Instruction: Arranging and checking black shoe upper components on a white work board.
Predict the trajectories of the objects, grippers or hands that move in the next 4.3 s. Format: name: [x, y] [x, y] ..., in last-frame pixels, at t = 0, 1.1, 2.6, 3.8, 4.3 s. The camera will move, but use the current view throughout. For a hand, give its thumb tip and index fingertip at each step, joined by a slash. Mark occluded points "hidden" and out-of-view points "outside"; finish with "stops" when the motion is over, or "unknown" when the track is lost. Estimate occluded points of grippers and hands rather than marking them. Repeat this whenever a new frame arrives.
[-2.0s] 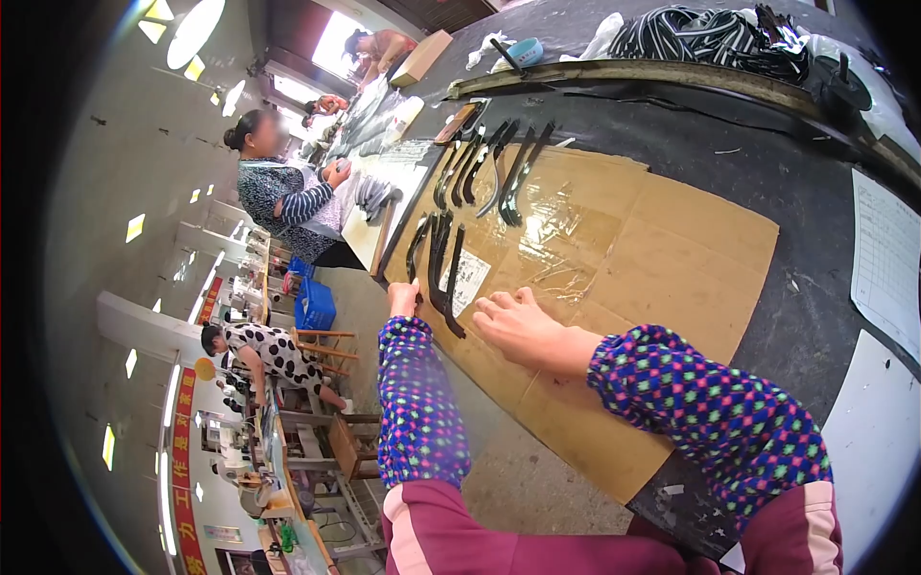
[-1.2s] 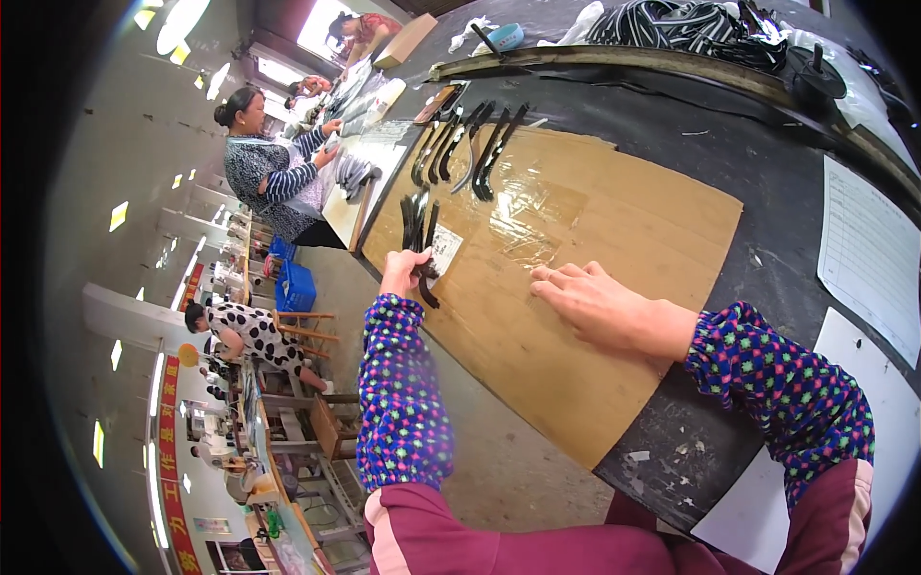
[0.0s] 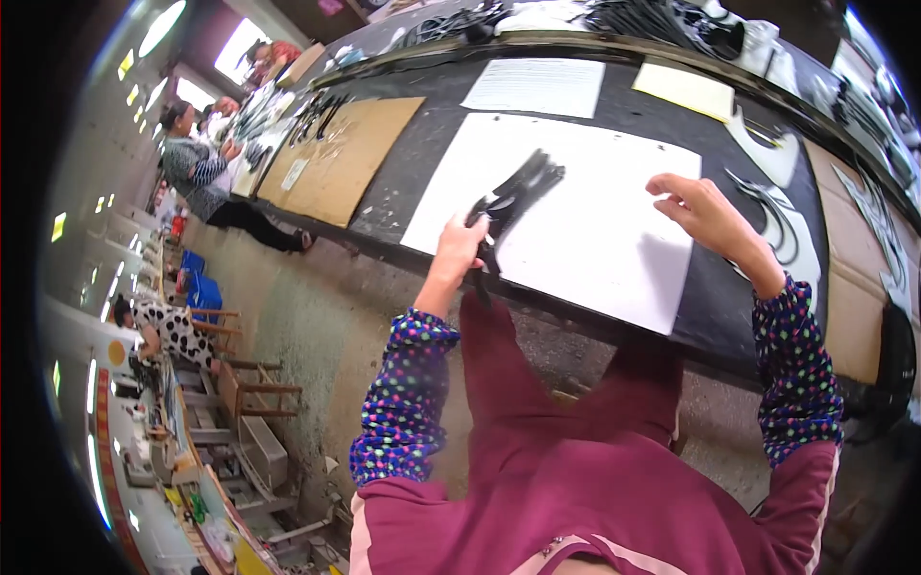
bunch of curved black strips: [507, 206] [473, 176] stops
curved black strip: hidden [505, 191] [538, 246] [537, 258] [539, 259]
black shoe upper panel with pale backing: [777, 230] [782, 247] [641, 165] [639, 185] [642, 186]
left hand: [487, 214]/[481, 219] [504, 224]/[506, 212] [553, 262]/[566, 251] [564, 280]/[584, 264] [564, 281]/[585, 264]
right hand: [658, 202]/[648, 188] [800, 246]/[816, 229] [663, 244]/[652, 225] [629, 267]/[635, 264] [628, 270]/[635, 262]

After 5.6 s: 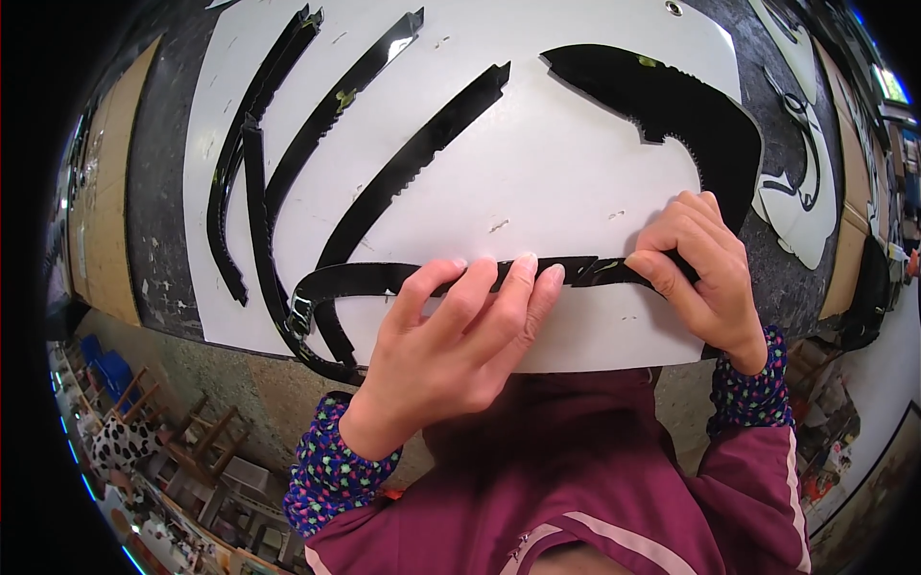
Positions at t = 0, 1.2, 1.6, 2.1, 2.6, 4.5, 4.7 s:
curved black strip: [439, 276] [440, 278] [437, 279] [442, 275] [437, 251] [688, 208] outside
black shoe upper panel with pale backing: [717, 141] [720, 141] [719, 142] [724, 141] [734, 154] hidden hidden
left hand: [502, 303]/[546, 275] [498, 305]/[543, 272] [505, 312]/[565, 274] [541, 287]/[541, 257] [487, 308]/[540, 257] [437, 262]/[444, 221] [415, 242]/[415, 198]
right hand: [631, 260]/[645, 257] [629, 256]/[643, 253] [623, 254]/[644, 254] [620, 252]/[644, 253] [632, 235]/[628, 208] unknown

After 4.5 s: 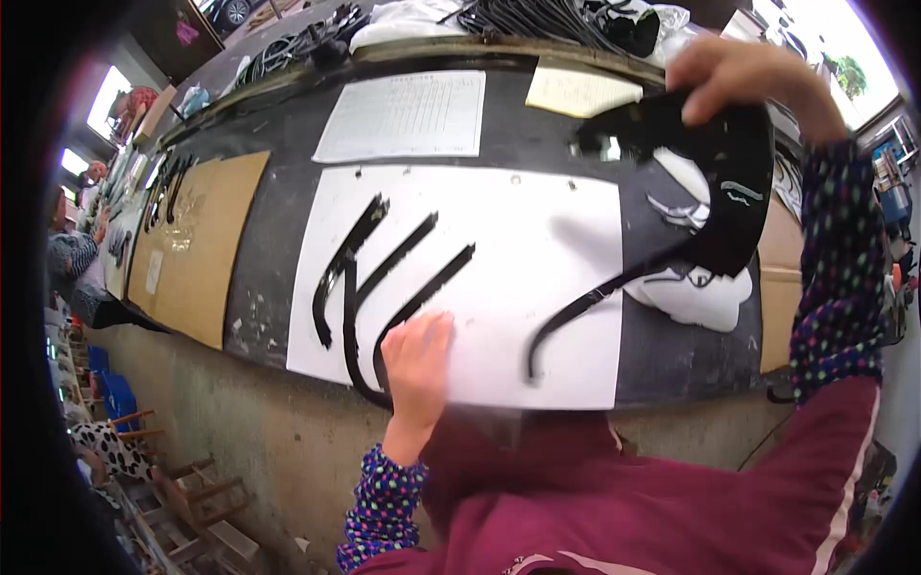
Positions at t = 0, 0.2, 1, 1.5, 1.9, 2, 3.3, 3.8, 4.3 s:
curved black strip: [583, 303] [567, 106] hidden hidden hidden hidden hidden hidden hidden
black shoe upper panel with pale backing: [734, 158] outside [635, 27] hidden hidden hidden hidden hidden hidden
stack of glossy black shoe uppers: [554, 22] [554, 22] [554, 22] [554, 22] [546, 2] [550, 3] outside [530, 1] outside
left hand: [445, 340]/[450, 317] [434, 331]/[436, 306] [427, 337]/[434, 313] [426, 346]/[433, 327] [429, 335]/[441, 310] [431, 322]/[444, 296] outside outside outside
right hand: [682, 112]/[671, 92] outside [635, 28]/[641, 33] [571, 4]/[599, 23] [625, 25]/[665, 44] [625, 27]/[666, 46] outside outside outside/[561, 1]

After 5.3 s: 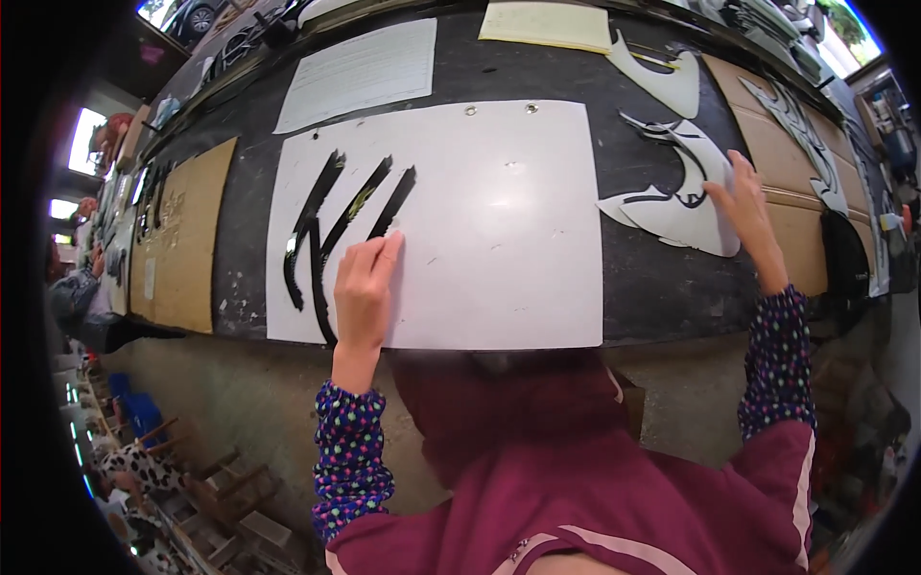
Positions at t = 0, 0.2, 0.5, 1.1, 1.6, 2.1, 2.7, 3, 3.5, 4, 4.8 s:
curved black strip: [378, 229] [384, 219] [390, 225] [393, 280] [395, 283] [397, 287] stops
black shoe upper panel with pale backing: [705, 194] [707, 189] [718, 184] [571, 177] [582, 176] [568, 189] stops
left hand: [385, 262]/[393, 235] [392, 255]/[398, 222] [387, 248]/[392, 214] [412, 299]/[419, 277] [442, 304]/[454, 280] [446, 311]/[461, 286] [449, 312]/[462, 288] [450, 312]/[461, 288] [448, 312]/[465, 289] [455, 313]/[480, 292] [473, 307]/[462, 296]
right hand: [709, 187]/[722, 157] [708, 183]/[725, 153] [712, 177]/[726, 160] [564, 281]/[562, 235] [546, 275]/[539, 248] [523, 285]/[528, 276] [522, 281]/[529, 272] [521, 281]/[528, 271] [522, 279]/[528, 270] [524, 278]/[529, 270] [529, 280]/[534, 272]

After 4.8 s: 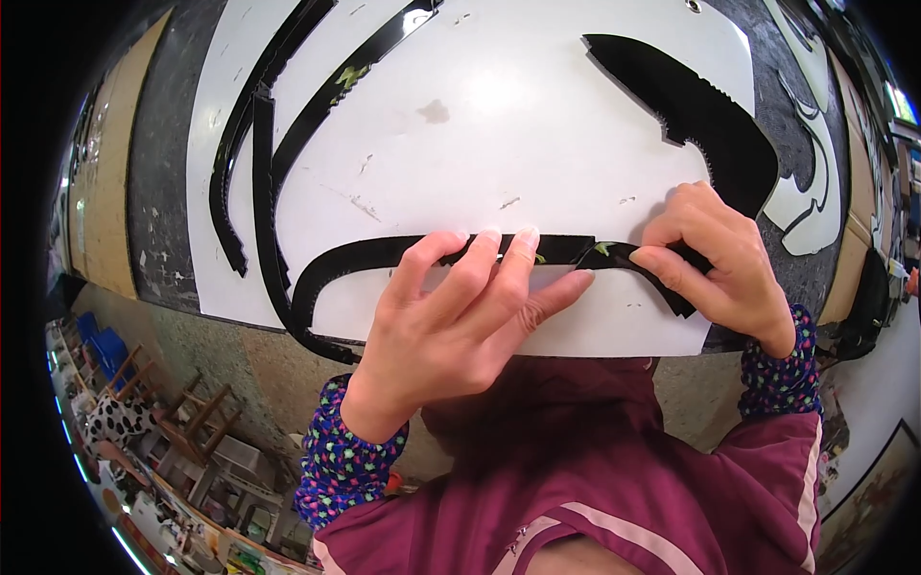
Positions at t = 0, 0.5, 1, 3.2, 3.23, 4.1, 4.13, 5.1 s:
curved black strip: [432, 246] [433, 247] [434, 248] [424, 236] [425, 236] [438, 234] [437, 235] [455, 211]
black shoe upper panel with pale backing: [734, 149] [733, 147] [734, 149] [742, 155] [744, 158] [749, 166] [750, 165] [727, 170]
right hand: [640, 259]/[653, 252] [635, 257]/[653, 249] [633, 254]/[652, 247] [633, 225]/[656, 165] [635, 224]/[659, 166] [643, 220]/[654, 182] [644, 220]/[654, 182] [710, 113]/[725, 76]

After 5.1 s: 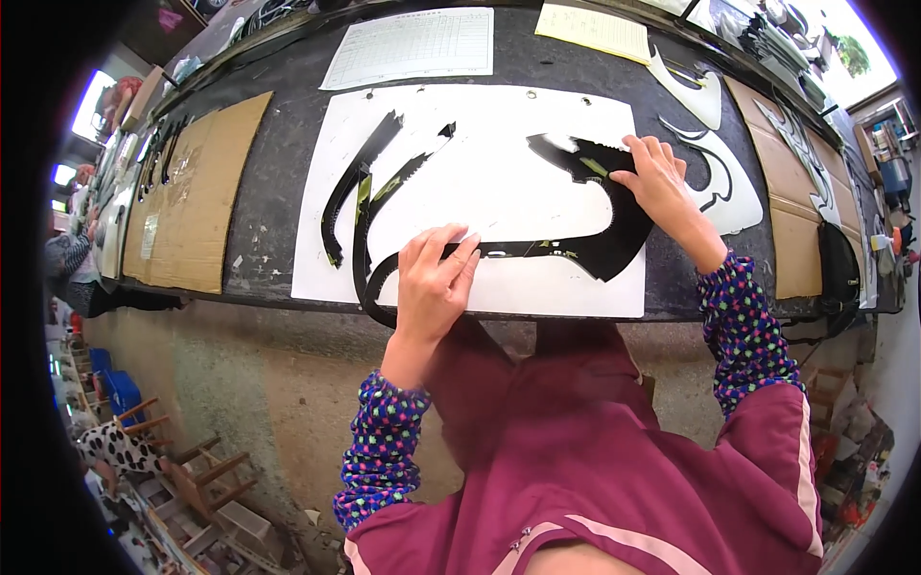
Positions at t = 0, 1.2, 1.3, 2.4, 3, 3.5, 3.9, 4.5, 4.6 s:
curved black strip: [394, 183] [394, 183] [394, 183] [432, 231] [437, 220] [445, 217] stops
black shoe upper panel with pale backing: [722, 184] [722, 184] [722, 184] [746, 170] [599, 136] [591, 135] [593, 135] [586, 131] [586, 131]
left hand: [473, 258]/[474, 237] [467, 248]/[470, 227] [464, 248]/[467, 227] [446, 241]/[457, 213] [486, 236]/[497, 210] [488, 241]/[506, 219] stops
right hand: [620, 167]/[625, 139] outside outside [742, 157]/[756, 145] [599, 214]/[602, 191] [577, 214]/[578, 206] [563, 213]/[574, 208] [561, 209]/[569, 205] [559, 206]/[567, 202]

